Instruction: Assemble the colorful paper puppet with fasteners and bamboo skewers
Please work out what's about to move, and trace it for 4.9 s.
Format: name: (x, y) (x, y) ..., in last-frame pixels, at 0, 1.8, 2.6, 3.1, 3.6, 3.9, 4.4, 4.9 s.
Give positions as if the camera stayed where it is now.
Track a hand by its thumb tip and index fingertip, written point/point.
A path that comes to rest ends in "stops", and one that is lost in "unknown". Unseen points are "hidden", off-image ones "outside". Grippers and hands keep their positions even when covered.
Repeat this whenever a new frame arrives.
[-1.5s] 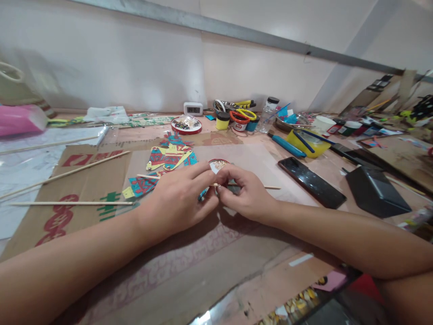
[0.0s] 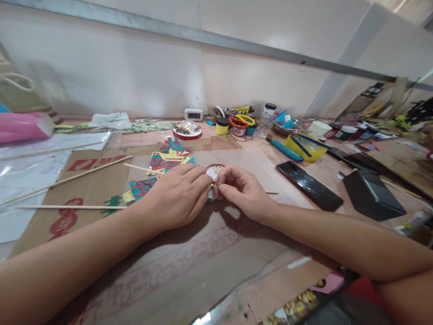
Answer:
colorful paper puppet: (166, 166) (174, 176) (178, 159) (182, 161) (181, 161) (180, 161) (180, 161) (177, 159)
bamboo skewer: (248, 190) (258, 227) (262, 223) (259, 220) (258, 223) (256, 225) stops
bamboo skewer: (145, 169) hidden (259, 182) (230, 173) stops
thick bamboo skewer: (73, 207) (73, 207) (63, 218) (74, 215) stops
left hand: (209, 189)/(207, 190) (145, 180)/(160, 182) (193, 176)/(192, 180) (204, 188)/(209, 183) (207, 183)/(210, 185) (209, 191)/(207, 188) (206, 192)/(210, 186) (208, 192)/(205, 191)
right hand: (217, 189)/(221, 186) (206, 196)/(214, 192) (214, 181)/(218, 181) (215, 179)/(220, 182) (213, 184)/(217, 185) (209, 185)/(214, 187) stops

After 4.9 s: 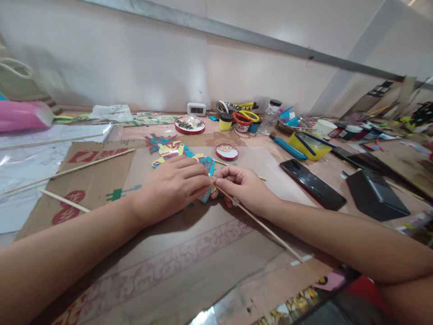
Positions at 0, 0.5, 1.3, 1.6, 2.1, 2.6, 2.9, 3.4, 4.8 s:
colorful paper puppet: (181, 153) (180, 151) (181, 151) (180, 151) (180, 153) (177, 154) (176, 152) (172, 153) (172, 155)
bamboo skewer: (258, 222) (259, 223) (260, 227) (260, 225) (259, 225) (254, 234) (249, 239) hidden (249, 185)
left hand: (213, 187)/(209, 186) (211, 182)/(211, 177) (211, 187)/(212, 182) (214, 183)/(208, 178) (214, 181)/(212, 180) (211, 182)/(208, 184) (209, 178)/(206, 180) (208, 178)/(204, 180) (211, 183)/(208, 184)
right hand: (212, 181)/(216, 183) (214, 177)/(219, 181) (214, 177)/(219, 181) (215, 174)/(219, 179) (216, 173)/(219, 178) (215, 180)/(217, 182) (214, 185)/(218, 179) (221, 183)/(215, 179) (219, 183)/(217, 183)

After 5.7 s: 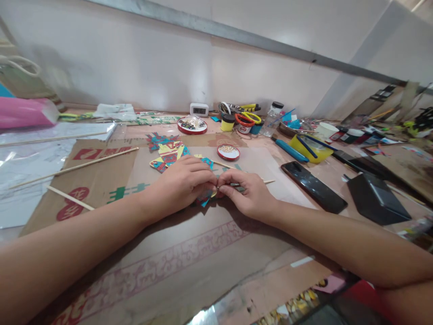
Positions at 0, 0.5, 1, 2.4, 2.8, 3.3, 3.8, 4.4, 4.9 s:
long bamboo skewer: (74, 167) (74, 167) (81, 176) stops
left hand: (215, 185)/(212, 189) (215, 184)/(212, 188) (215, 180)/(215, 182) (217, 197)/(214, 195) (217, 195)/(212, 195) (211, 182)/(207, 182) (214, 192)/(216, 188) (214, 186)/(212, 190) (215, 187)/(215, 191)
right hand: (220, 188)/(219, 193) (220, 188)/(219, 193) (222, 181)/(219, 182) (221, 181)/(218, 182) (220, 182)/(217, 182) (223, 193)/(211, 175) (222, 183)/(213, 179) (221, 186)/(215, 187) (220, 187)/(218, 190)

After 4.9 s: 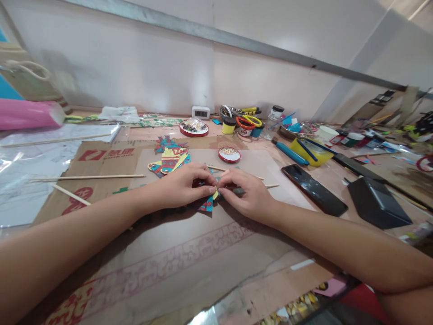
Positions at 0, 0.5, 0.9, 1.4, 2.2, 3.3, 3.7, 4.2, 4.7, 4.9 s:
bamboo skewer: (249, 188) (250, 186) (250, 187) (250, 187) (244, 177) (248, 183) (250, 186) (249, 183) (247, 182) (246, 180)
left hand: (216, 189)/(216, 192) (219, 189)/(213, 188) (217, 185)/(214, 188) (217, 187)/(214, 189) (216, 182)/(211, 186) (215, 182)/(209, 189) (219, 182)/(214, 188) (217, 185)/(219, 182) (218, 182)/(214, 189) (217, 180)/(214, 186)
right hand: (221, 189)/(219, 191) (223, 185)/(221, 186) (221, 187)/(217, 186) (223, 185)/(219, 186) (217, 194)/(216, 191) (220, 184)/(218, 178) (221, 185)/(220, 185) stops

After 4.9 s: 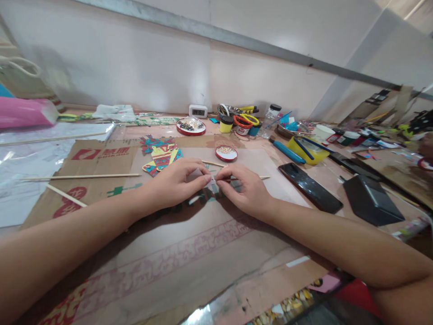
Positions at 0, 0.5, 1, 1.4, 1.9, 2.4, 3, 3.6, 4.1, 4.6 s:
colorful paper puppet: (166, 158) (166, 156) (165, 156) (165, 156) (164, 155) (164, 154) (165, 152) (170, 153) (173, 151) (173, 151)

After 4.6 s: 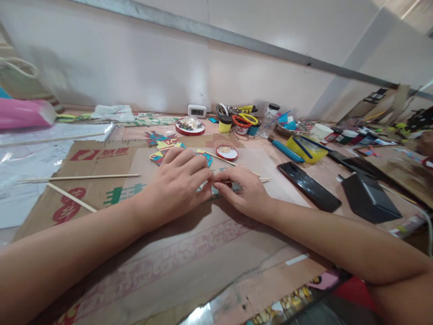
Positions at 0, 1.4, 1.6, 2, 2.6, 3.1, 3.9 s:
colorful paper puppet: (173, 151) (180, 154) (180, 150) (181, 150) (183, 150) (183, 150) (178, 149)
left hand: (210, 180)/(206, 182) (212, 180)/(211, 185) (215, 176)/(212, 178) (215, 178)/(211, 179) (213, 177)/(212, 181) (213, 181)/(212, 183) (206, 175)/(212, 166)

